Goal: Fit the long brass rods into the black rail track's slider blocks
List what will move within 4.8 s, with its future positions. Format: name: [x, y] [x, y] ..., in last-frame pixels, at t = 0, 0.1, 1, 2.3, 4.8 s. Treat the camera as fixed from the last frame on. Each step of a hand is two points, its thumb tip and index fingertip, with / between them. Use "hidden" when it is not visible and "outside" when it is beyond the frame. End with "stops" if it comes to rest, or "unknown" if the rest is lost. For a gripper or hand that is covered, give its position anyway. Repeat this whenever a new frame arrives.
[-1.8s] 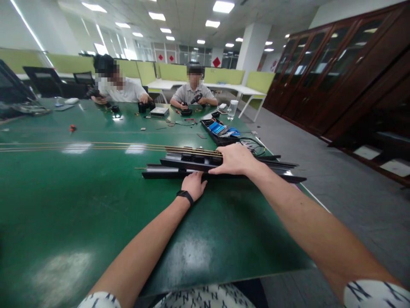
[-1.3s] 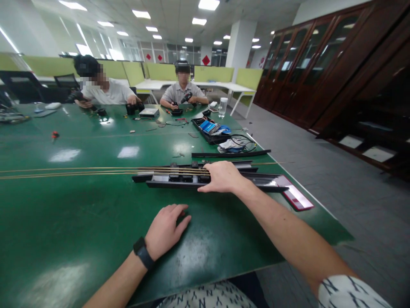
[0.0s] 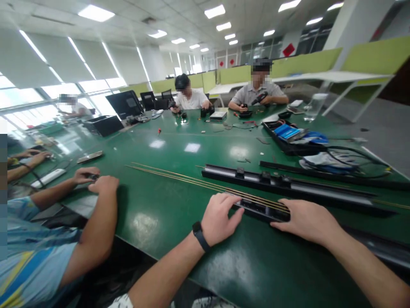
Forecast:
black rail track with slider blocks: [298, 227] [297, 226] [300, 230] [304, 231] [308, 227]
bunch of long brass rods: [199, 182] [198, 184] [195, 189] [196, 190] [204, 192]
left hand: [242, 210]/[242, 200] [241, 207]/[242, 197] [246, 203]/[244, 197] [256, 204]/[252, 203] [243, 205]/[245, 205]
right hand: [274, 220]/[280, 210] [274, 221]/[280, 211] [277, 228]/[279, 215] [291, 232]/[295, 205] [329, 215]/[330, 215]

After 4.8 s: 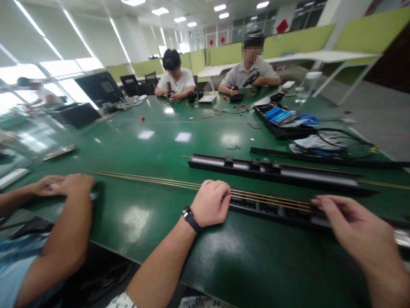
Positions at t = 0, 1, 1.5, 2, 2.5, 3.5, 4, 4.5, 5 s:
black rail track with slider blocks: [296, 216] [287, 212] stops
left hand: [228, 197]/[231, 197] [229, 197]/[230, 197] [228, 197]/[229, 196] [227, 196]/[229, 196] [228, 197]/[229, 196] [228, 197]/[229, 197] [230, 199]/[231, 196] [237, 204]/[237, 190] [236, 203]/[236, 190]
right hand: [317, 201]/[317, 200] [308, 206]/[307, 204] [311, 206]/[308, 203] [310, 207]/[313, 215] [307, 206]/[311, 216] [312, 206]/[317, 220] [312, 207]/[318, 221] [310, 207]/[315, 220] [309, 208]/[314, 221]

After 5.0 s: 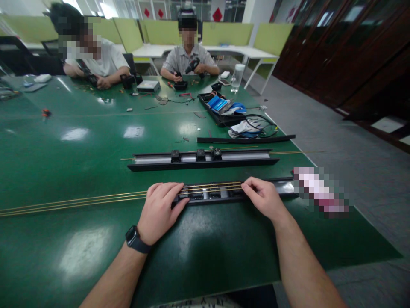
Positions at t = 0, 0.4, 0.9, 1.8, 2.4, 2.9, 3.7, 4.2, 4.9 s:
left hand: [186, 198]/[184, 186] [186, 199]/[185, 186] [186, 199]/[184, 186] [185, 199]/[185, 186] [186, 199]/[184, 186] [185, 199]/[185, 185] [185, 198]/[184, 186] [186, 199]/[185, 185] [196, 199]/[193, 184]

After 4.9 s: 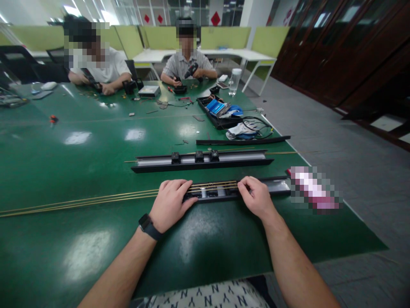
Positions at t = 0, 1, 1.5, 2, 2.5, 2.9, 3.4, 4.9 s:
left hand: [196, 198]/[192, 183] [196, 196]/[195, 185] [209, 194]/[209, 185] [219, 193]/[217, 186] [207, 192]/[206, 183] [183, 191]/[182, 184] [148, 188]/[147, 195] [162, 186]/[157, 195]
right hand: [239, 183]/[242, 191] [239, 182]/[242, 191] [239, 182]/[242, 191] [239, 182]/[241, 190] [239, 182]/[241, 191] [239, 182]/[241, 191] [239, 183]/[241, 191] [243, 182]/[251, 192]

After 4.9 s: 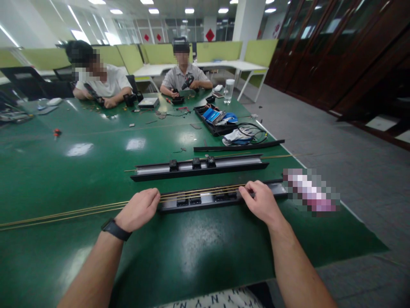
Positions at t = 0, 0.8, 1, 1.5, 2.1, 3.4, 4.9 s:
bunch of long brass rods: [130, 204] [140, 202] [143, 202] [150, 201] [150, 200] [165, 197] [174, 195]
left hand: [161, 193]/[156, 203] [173, 191]/[173, 198] [175, 191]/[178, 193] [176, 196]/[186, 184] [170, 194]/[167, 201] [180, 193]/[184, 192] [196, 209]/[192, 191]
right hand: [240, 187]/[248, 196] [241, 187]/[249, 195] [241, 187]/[244, 196] [242, 186]/[243, 194] [256, 185]/[254, 193] [272, 183]/[267, 188] unknown

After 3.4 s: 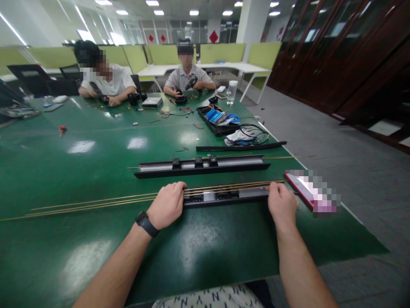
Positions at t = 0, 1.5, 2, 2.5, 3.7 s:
bunch of long brass rods: [167, 194] [176, 192] [178, 193] [170, 195] [168, 194]
left hand: [182, 191]/[186, 190] [198, 207]/[194, 189] [199, 208]/[194, 189] [195, 206]/[193, 189] [194, 205]/[191, 188]

